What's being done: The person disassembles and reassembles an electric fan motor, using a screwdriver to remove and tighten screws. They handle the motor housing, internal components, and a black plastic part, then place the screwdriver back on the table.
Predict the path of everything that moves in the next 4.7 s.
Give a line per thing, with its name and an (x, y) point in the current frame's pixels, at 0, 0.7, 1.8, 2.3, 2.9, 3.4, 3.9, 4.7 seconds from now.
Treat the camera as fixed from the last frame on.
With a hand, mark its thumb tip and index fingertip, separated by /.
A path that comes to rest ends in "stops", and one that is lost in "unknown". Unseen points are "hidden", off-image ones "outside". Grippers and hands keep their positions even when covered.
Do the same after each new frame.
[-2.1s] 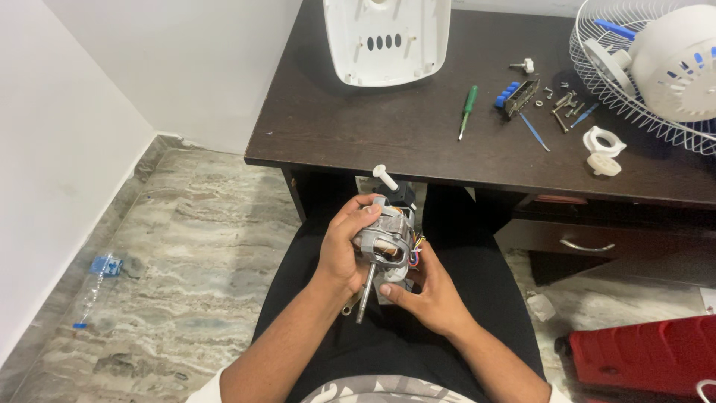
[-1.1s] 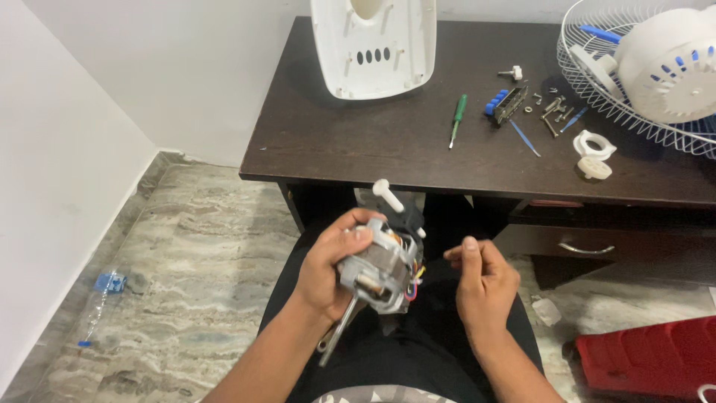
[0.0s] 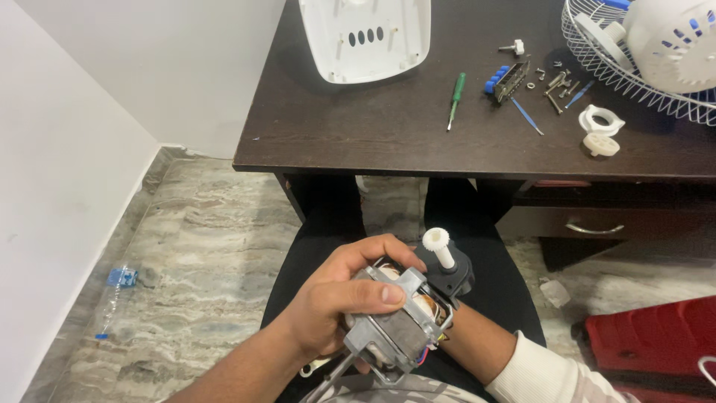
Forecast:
grey metal fan motor: (394, 319) (405, 342) (334, 316) (299, 351) (297, 331) (304, 324) (314, 317) (317, 313)
black plastic gearbox housing: (450, 280) (452, 310) (372, 264) (347, 314) (334, 288) (339, 279) (346, 274) (345, 269)
white oscillation knob with black cover plate: (441, 249) (469, 299) (355, 244) (327, 298) (312, 270) (315, 258) (325, 255) (326, 250)
left hand: (389, 293)/(418, 274) (415, 356)/(428, 322) (322, 294)/(342, 267) (281, 341)/(313, 313) (273, 308)/(304, 287) (277, 291)/(307, 276) (294, 287)/(317, 273) (300, 280)/(319, 270)
right hand: (372, 259)/(359, 261) (388, 270)/(372, 272) (376, 292)/(365, 281) (358, 334)/(351, 324) (359, 339)/(348, 304) (354, 339)/(348, 299) (365, 322)/(356, 294) (369, 301)/(363, 298)

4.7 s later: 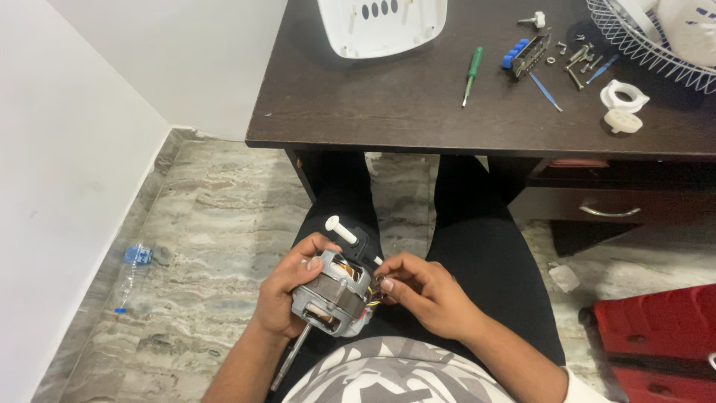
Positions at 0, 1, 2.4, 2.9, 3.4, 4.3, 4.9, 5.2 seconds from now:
grey metal fan motor: (332, 293) (342, 279) (373, 268) (373, 273) (372, 274) (372, 290) (382, 289) (399, 313)
black plastic gearbox housing: (361, 250) (371, 234) (400, 232) (407, 232) (413, 229) (423, 249) (440, 244) (420, 251)
white oscillation knob with black cover plate: (342, 231) (349, 213) (380, 210) (389, 208) (392, 210) (427, 215) (474, 226) (441, 238)
left hand: (316, 260)/(334, 251) (321, 243)/(342, 235) (357, 232)/(383, 224) (359, 238)/(391, 224) (360, 242)/(394, 220) (351, 271)/(402, 225) (381, 275)/(402, 255) (412, 301)/(418, 269)
right hand: (384, 283)/(378, 280) (387, 278)/(371, 269) (413, 240)/(403, 224) (420, 238)/(412, 222) (426, 235)/(419, 214) (420, 266)/(421, 236) (444, 262)/(461, 240) (418, 275)/(443, 251)

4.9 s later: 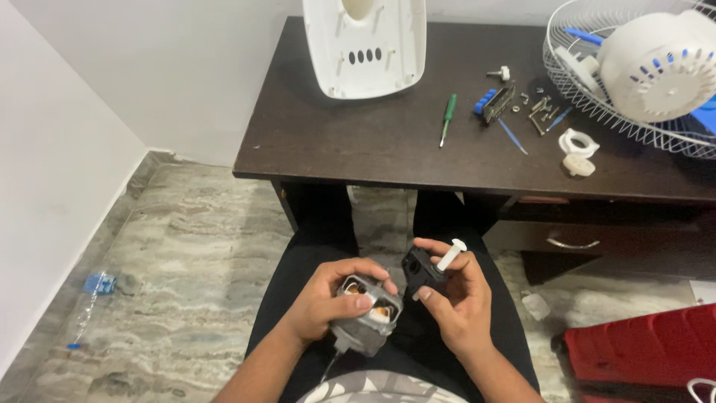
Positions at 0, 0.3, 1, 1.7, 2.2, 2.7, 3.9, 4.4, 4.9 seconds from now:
grey metal fan motor: (365, 316) (380, 340) (384, 345) (384, 339) hidden hidden (382, 363) (387, 343) (398, 329)
black plastic gearbox housing: (420, 272) (401, 279) (385, 283) (385, 279) (372, 289) hidden (384, 311) (444, 292) (461, 290)
white oscillation knob with black cover plate: (450, 256) (422, 267) (422, 275) (483, 248) (634, 212) (624, 172) (615, 159) stops
left hand: (364, 302)/(384, 283) (393, 328)/(399, 297) (391, 311)/(401, 279) (394, 300)/(402, 286) (390, 285)/(405, 275) unknown
right hand: (423, 290)/(438, 269) (399, 302)/(422, 280) (398, 302)/(397, 265) (473, 251)/(474, 234) (622, 211)/(643, 188) (645, 175)/(628, 141) (384, 337)/(391, 282) (435, 316)/(441, 264) (449, 314)/(478, 262)

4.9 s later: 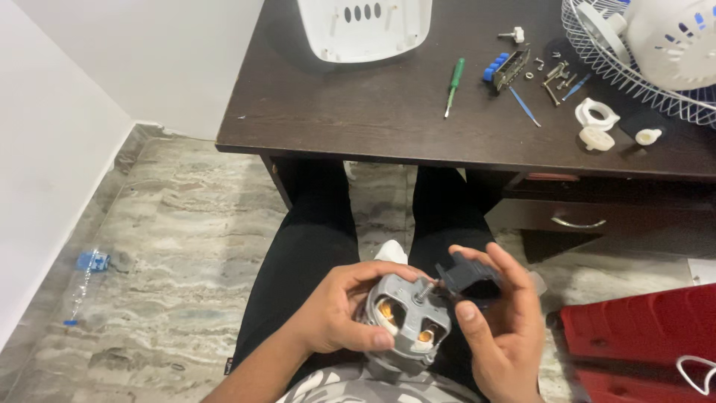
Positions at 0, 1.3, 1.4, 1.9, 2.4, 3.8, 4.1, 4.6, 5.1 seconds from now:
grey metal fan motor: (405, 321) (375, 341) (368, 341) (366, 340) (376, 350) (368, 352) (365, 345) (356, 346) (366, 315)
black plastic gearbox housing: (472, 280) (398, 314) (396, 321) (388, 325) (388, 334) (386, 356) (381, 361) (367, 339) (364, 297)
left hand: (390, 342)/(417, 283) (370, 382)/(388, 298) (374, 369)/(386, 306) (366, 352)/(376, 310) (361, 366)/(374, 319) (384, 288)/(387, 322) (369, 317)/(390, 301) (344, 296)/(377, 280) (328, 261)/(369, 263)
right hand: (459, 304)/(491, 250) (398, 335)/(400, 294) (396, 340)/(398, 297) (389, 359)/(394, 288) (388, 390)/(397, 306) (398, 381)/(393, 326) (395, 382)/(390, 330) (387, 363)/(381, 299) (349, 362)/(396, 243)

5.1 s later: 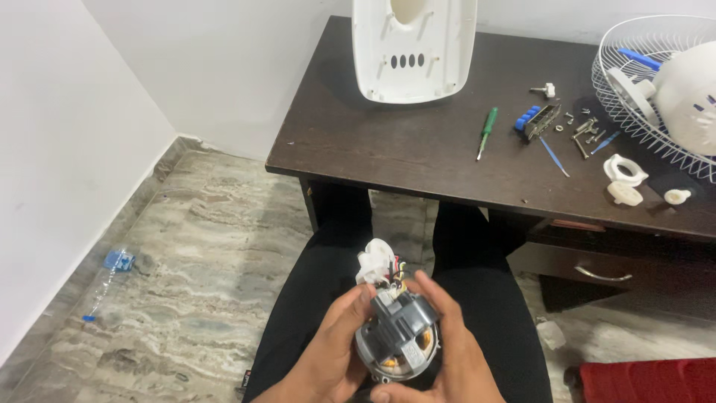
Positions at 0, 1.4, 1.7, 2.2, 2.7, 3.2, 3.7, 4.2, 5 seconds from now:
grey metal fan motor: (396, 341) (376, 345) (378, 346) (377, 341) (391, 337) (402, 316) (389, 331) (391, 338) (395, 312)
black plastic gearbox housing: (398, 322) (377, 316) (383, 321) (383, 316) (405, 241) (417, 123) stops
left hand: (366, 284)/(401, 291) (376, 364)/(391, 285) (380, 360)/(402, 295) (386, 374)/(393, 289) (419, 279)/(392, 224) (432, 185)/(385, 122) (403, 381)/(389, 284) (396, 380)/(389, 294) (411, 343)/(390, 275)
right hand: (378, 386)/(427, 274) (389, 390)/(363, 294) (388, 392)/(367, 311) (384, 387)/(368, 303) (394, 365)/(396, 288) (394, 347)/(401, 287) (392, 379)/(394, 293) (390, 387)/(394, 279) (404, 375)/(423, 267)

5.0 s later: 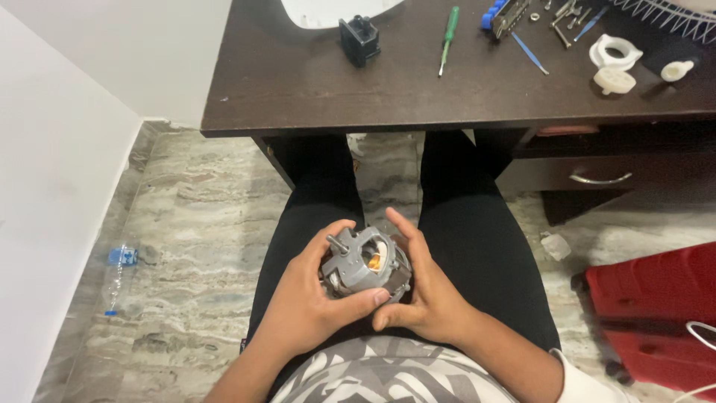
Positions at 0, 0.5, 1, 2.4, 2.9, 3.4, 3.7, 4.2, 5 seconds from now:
grey metal fan motor: (365, 266) (358, 268) (355, 266) (363, 276) (364, 276) (371, 276) (372, 280) (391, 279) (402, 268)
left hand: (382, 297)/(355, 228) (378, 298)/(355, 237) (375, 291)/(350, 235) (375, 310)/(360, 237) (375, 310)/(362, 240) (378, 312)/(360, 227) (380, 312)/(363, 236) (373, 306)/(359, 212) (386, 247)/(400, 238)
right hand: (380, 330)/(394, 213) (384, 324)/(383, 220) (378, 310)/(359, 259) (366, 334)/(355, 275) (365, 337)/(355, 273) (369, 328)/(365, 255) (377, 332)/(367, 256) (403, 335)/(380, 248) (410, 325)/(393, 236)

